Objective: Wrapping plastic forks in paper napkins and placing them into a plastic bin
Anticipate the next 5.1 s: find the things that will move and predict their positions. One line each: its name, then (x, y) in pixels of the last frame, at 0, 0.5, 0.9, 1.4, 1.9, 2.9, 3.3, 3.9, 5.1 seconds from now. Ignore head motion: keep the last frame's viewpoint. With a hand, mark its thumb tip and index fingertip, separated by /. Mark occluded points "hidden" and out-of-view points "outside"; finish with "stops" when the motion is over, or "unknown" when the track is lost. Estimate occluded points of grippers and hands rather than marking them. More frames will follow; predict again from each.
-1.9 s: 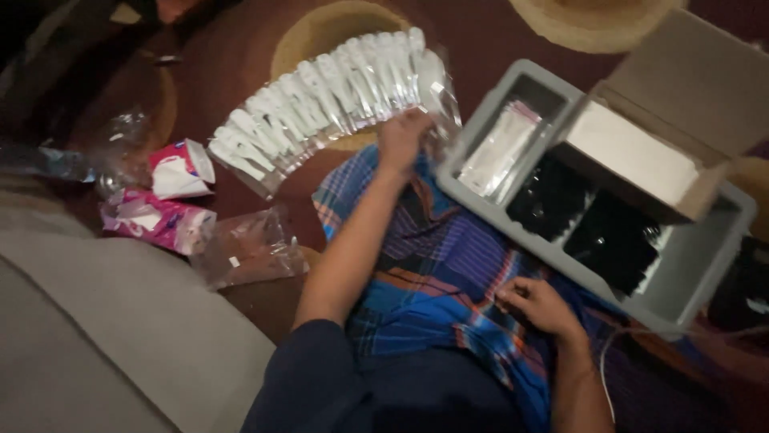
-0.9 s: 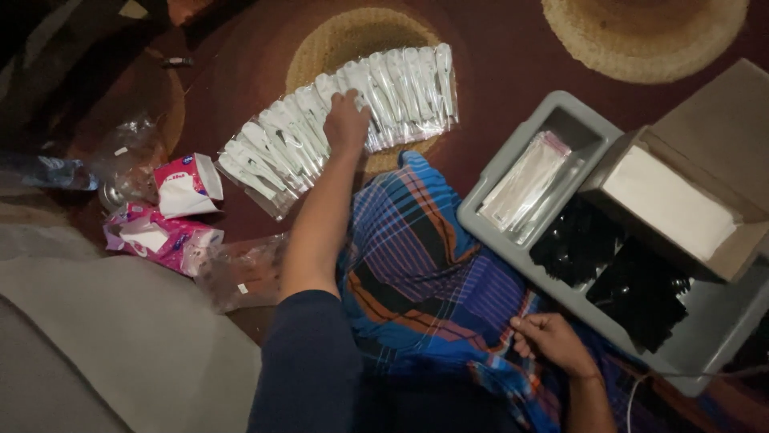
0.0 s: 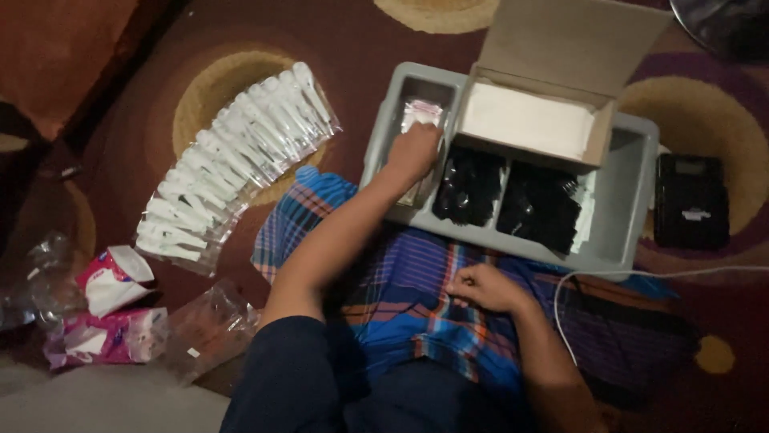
white paper napkin: hidden hidden hidden hidden hidden hidden hidden (551, 120) (487, 213)
left hand: (434, 143)/(436, 141) (484, 107)/(487, 109) (501, 94)/(497, 100) (494, 107)/(495, 111) (499, 104)/(496, 106) (510, 111)/(515, 98) (491, 96)/(489, 100) (511, 96)/(510, 99) (480, 245)/(487, 241)
right hand: (449, 290)/(457, 295) (453, 290)/(461, 299) (455, 293)/(464, 302) (454, 293)/(465, 301) (451, 299)/(457, 298) (470, 252)/(467, 251) (454, 271)/(451, 261) (456, 273)/(454, 263) (500, 228)/(495, 207)

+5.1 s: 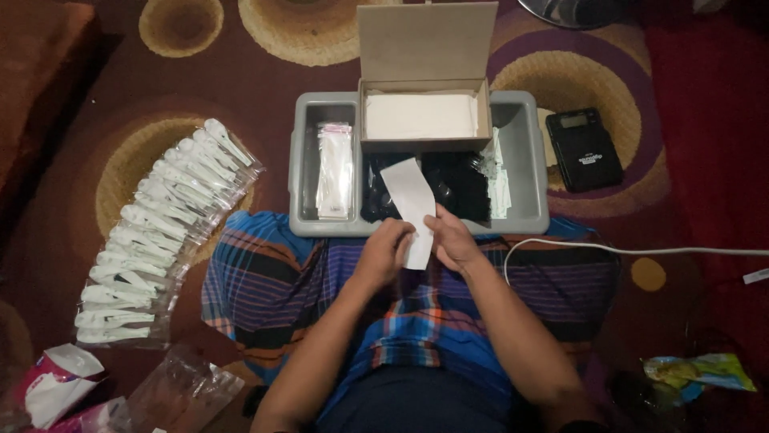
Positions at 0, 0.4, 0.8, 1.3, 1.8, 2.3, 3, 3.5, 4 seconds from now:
white paper napkin: (411, 207) (430, 214) (438, 203) (426, 211) (421, 224) (419, 219) (426, 217) (452, 202) (434, 222)
left hand: (411, 237)/(416, 232) (410, 246)/(418, 234) (416, 249)/(410, 218) (410, 224)/(412, 229) (396, 220)/(399, 222) (417, 237)/(411, 223) (427, 246)/(419, 233) (408, 235)/(402, 217) (419, 243)/(414, 238)
right hand: (428, 217)/(419, 199) (434, 211)/(430, 205) (457, 198)/(447, 193) (436, 212)/(429, 222) (426, 212)/(422, 225) (423, 216)/(419, 227) (437, 210)/(431, 216) (467, 198)/(459, 200) (450, 205)/(443, 212)

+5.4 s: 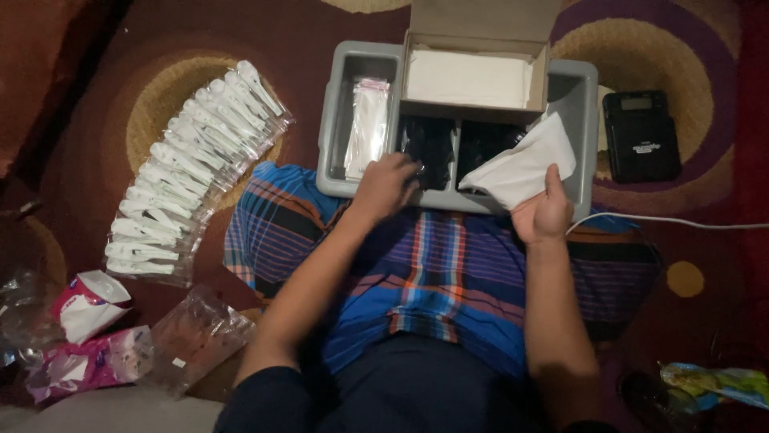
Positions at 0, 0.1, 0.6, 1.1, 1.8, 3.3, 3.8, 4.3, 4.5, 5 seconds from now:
white paper napkin: (525, 166) (528, 165) (521, 162) (523, 157) (496, 165) (488, 169) (496, 169) (475, 178) (473, 183) (473, 194)
black plastic fork: hidden hidden (419, 171) (464, 161) hidden (479, 185) (494, 179) (467, 190) (465, 193) (464, 202)
left hand: (415, 184)/(417, 169) (414, 187)/(421, 178) (417, 185)/(417, 189) (470, 162)/(469, 150) (503, 190)/(501, 163) (364, 223)/(362, 206) (352, 242)/(355, 236) (458, 217)/(448, 193) (458, 223)/(450, 200) (456, 229)/(449, 208)
right hand: (559, 165)/(539, 148) (559, 164)/(540, 148) (549, 163)/(537, 148) (547, 166)/(538, 149) (476, 198)/(479, 184) (481, 184)/(491, 169) (497, 180)/(507, 162) (466, 193)/(477, 172) (463, 198)/(476, 175) (468, 187)/(483, 166)

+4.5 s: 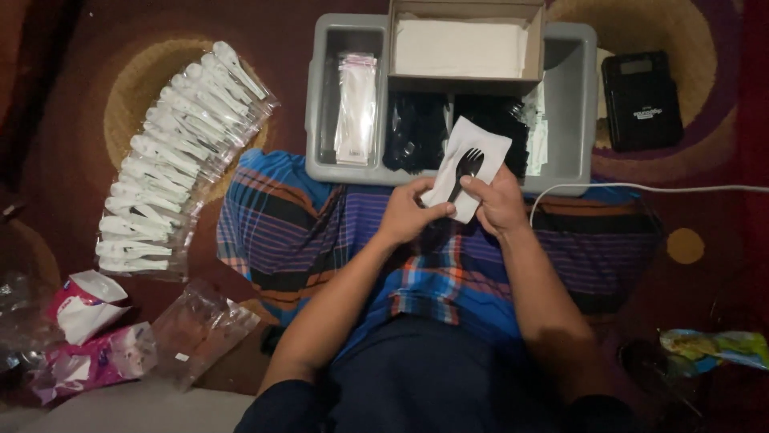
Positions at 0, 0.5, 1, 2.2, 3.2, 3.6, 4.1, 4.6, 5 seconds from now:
white paper napkin: (469, 167) (469, 179) (472, 175) (474, 172) (450, 171) (466, 155) (475, 152) (469, 155) (463, 156)
black plastic fork: (461, 178) (461, 187) (460, 189) (459, 187) (439, 191) (456, 173) (466, 166) (461, 169) (453, 177)
left hand: (454, 210)/(446, 186) (453, 215)/(445, 194) (453, 217)/(443, 194) (444, 212)/(431, 181) (441, 194)/(422, 166) (450, 197)/(429, 163) unknown
right hand: (459, 183)/(472, 159) (464, 171)/(479, 149) (457, 177)/(481, 148) (500, 154)/(500, 143) (452, 186)/(443, 169) (476, 171)/(462, 153) (480, 160)/(466, 143) (473, 162)/(458, 147) (469, 176)/(456, 165)

